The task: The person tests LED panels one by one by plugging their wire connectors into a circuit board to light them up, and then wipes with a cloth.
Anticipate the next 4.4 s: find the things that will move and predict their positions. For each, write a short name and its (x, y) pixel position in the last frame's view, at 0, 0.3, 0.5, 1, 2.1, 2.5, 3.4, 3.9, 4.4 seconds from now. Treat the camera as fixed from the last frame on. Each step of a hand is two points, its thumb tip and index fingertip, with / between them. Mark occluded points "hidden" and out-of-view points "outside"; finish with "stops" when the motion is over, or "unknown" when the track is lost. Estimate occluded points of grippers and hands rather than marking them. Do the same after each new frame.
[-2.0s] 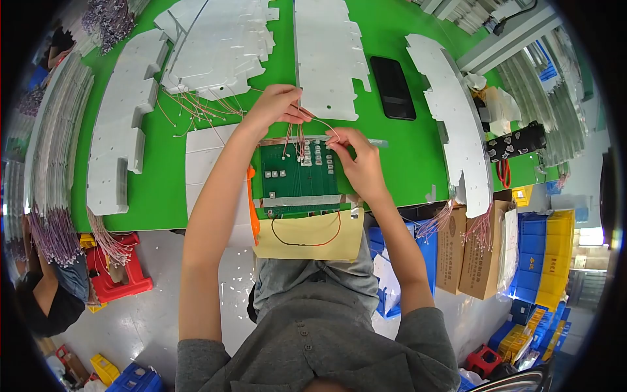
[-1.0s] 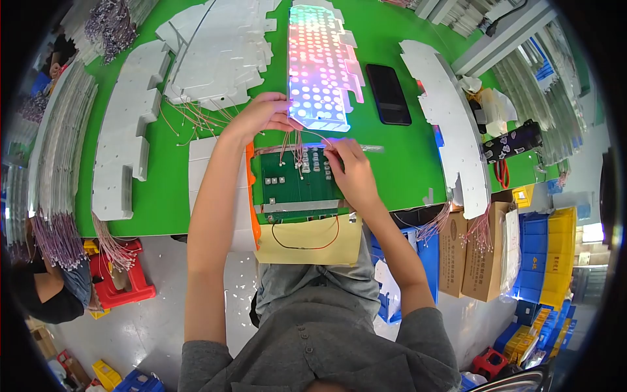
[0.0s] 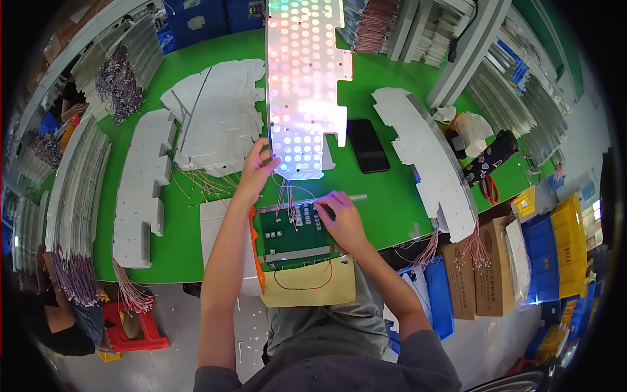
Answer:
white LED panel with wire: (305, 76) (304, 78) (302, 99) (299, 125) (222, 119) stops
left hand: (279, 163)/(275, 143) (278, 164)/(276, 144) (279, 164)/(277, 149) (278, 169)/(281, 170) (265, 153)/(261, 148) (283, 170)/(280, 167) (286, 167)/(284, 170) (291, 164)/(295, 165) (296, 168)/(299, 170)
right hand: (319, 208)/(319, 205) (319, 208)/(320, 205) (320, 208)/(320, 205) (319, 208)/(320, 205) (320, 207)/(319, 196) (318, 206)/(317, 200) (317, 207)/(316, 203) (317, 207)/(315, 203) (307, 200)/(306, 200)

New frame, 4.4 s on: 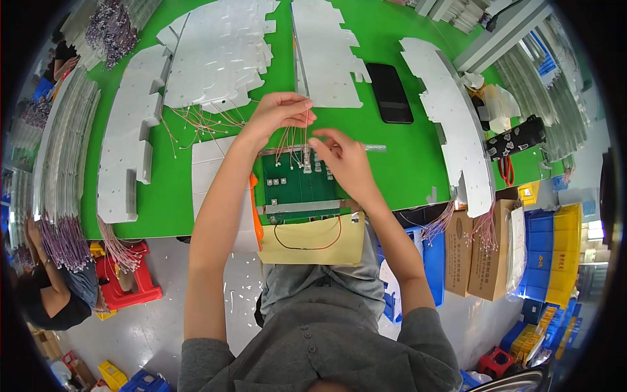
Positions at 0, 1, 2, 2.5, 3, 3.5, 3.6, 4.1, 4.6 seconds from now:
white LED panel with wire: (325, 51) (321, 60) (322, 62) (323, 63) (325, 61) (320, 57) (319, 48) (303, 8) (308, 9)
left hand: (311, 106)/(313, 109) (301, 108)/(300, 118) (304, 110)/(305, 120) (303, 110)/(305, 120) (302, 100)/(303, 106) (294, 105)/(292, 88) (290, 104)/(288, 84) (280, 96)/(272, 72) (281, 94)/(273, 73)
right hand: (319, 144)/(318, 144) (332, 152)/(331, 151) (333, 153)/(331, 149) stops

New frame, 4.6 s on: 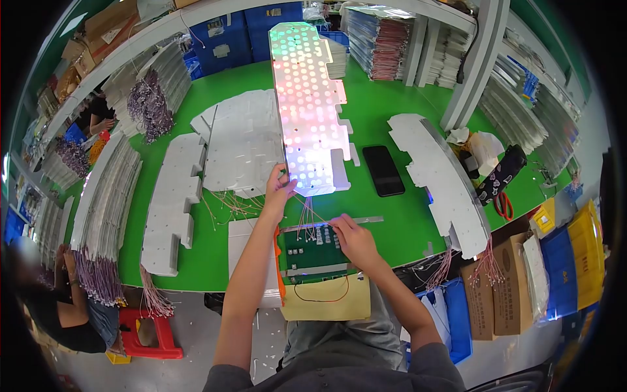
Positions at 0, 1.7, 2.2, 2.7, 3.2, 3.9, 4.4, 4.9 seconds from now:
white LED panel with wire: (309, 112) (320, 123) (324, 149) (323, 149) (313, 126) (305, 110) (250, 145) (250, 145)
left hand: (295, 183)/(288, 167) (300, 185)/(296, 168) (298, 184)/(304, 187) (301, 186)/(305, 189) (300, 183)/(299, 174) (290, 175)/(287, 166) (246, 175)/(228, 166) (292, 180)/(293, 178)
right hand: (336, 230)/(334, 225) (336, 229)/(334, 225) (337, 229)/(334, 225) (336, 228)/(334, 224) (337, 230)/(334, 225) (338, 230)/(335, 221) (316, 196)/(321, 194) (310, 186)/(316, 186)

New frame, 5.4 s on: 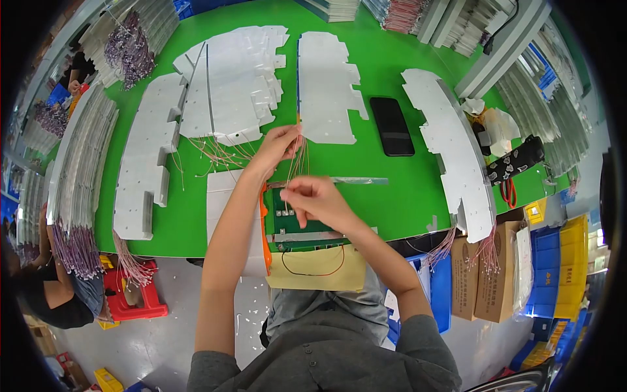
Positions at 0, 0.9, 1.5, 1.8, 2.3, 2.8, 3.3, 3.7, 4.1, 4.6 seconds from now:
white LED panel with wire: (327, 85) (328, 98) (328, 98) (328, 98) (328, 97) (325, 98) (334, 71) (333, 36) (323, 37) (310, 87)
left hand: (300, 129)/(300, 141) (308, 144)/(309, 154) (305, 142)/(308, 151) unknown
right hand: (285, 198)/(288, 202) (337, 186)/(334, 182) (338, 184)/(337, 182) (336, 184)/(336, 183) (336, 188)/(338, 187) stops

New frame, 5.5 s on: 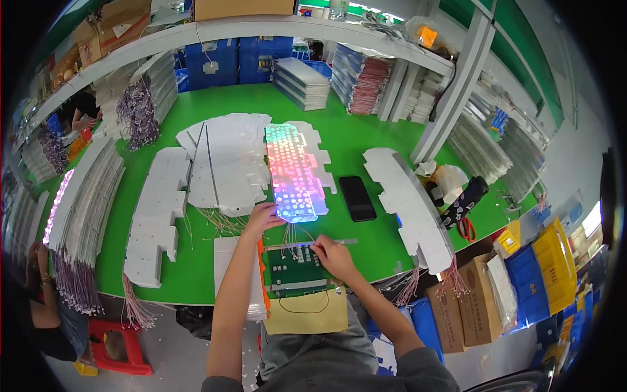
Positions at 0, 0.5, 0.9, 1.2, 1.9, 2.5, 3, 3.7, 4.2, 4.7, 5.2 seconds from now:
white LED panel with wire: (292, 171) (292, 171) (296, 169) (224, 166) stops
white LED panel with wire: hidden hidden hidden (308, 164) (307, 167) (308, 168) (305, 176) (309, 179) stops
left hand: (278, 210)/(279, 209) (277, 208)/(279, 208) (279, 209)/(278, 201) (243, 197)/(237, 188) (287, 211)/(284, 213) (292, 204)/(295, 206) (289, 209)/(290, 210) (291, 216)/(288, 215) stops
right hand: (315, 251)/(319, 251) (314, 249)/(319, 247) (318, 247)/(322, 245) (313, 247)/(315, 244) (313, 246)/(313, 245) (287, 220)/(284, 227) (302, 258)/(297, 257) (318, 248)/(315, 239) (318, 249)/(316, 245) stops

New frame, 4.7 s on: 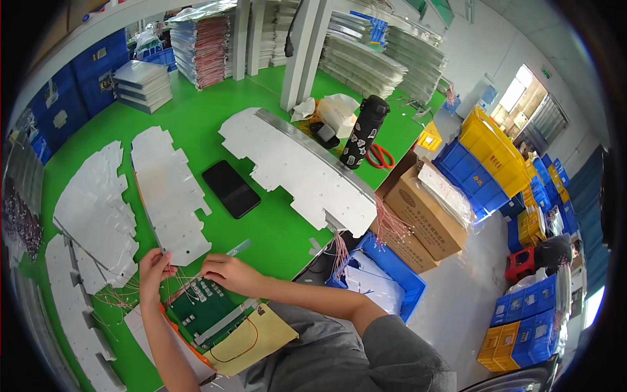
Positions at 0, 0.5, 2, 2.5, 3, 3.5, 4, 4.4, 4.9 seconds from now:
white LED panel with wire: (168, 196) (169, 195) (166, 196) (134, 183) (94, 231) stops
white LED panel with wire: hidden hidden hidden (162, 187) (154, 188) (148, 191) (150, 205) (154, 216) (158, 215)
left hand: (167, 255)/(167, 253) (165, 255)/(166, 251) (168, 253)/(168, 246) (138, 254)/(127, 242) (110, 265)/(94, 259) (144, 250)/(146, 245) (155, 248)/(160, 247) (164, 254)/(168, 252) (164, 253)/(169, 253)
right hand: (209, 278)/(207, 276) (211, 276)/(209, 273) (209, 279)/(207, 277) (200, 274)/(196, 269) (164, 237)/(173, 233) (161, 238)/(168, 236) (175, 296)/(182, 295) (214, 278)/(215, 279) (211, 275)/(205, 271)

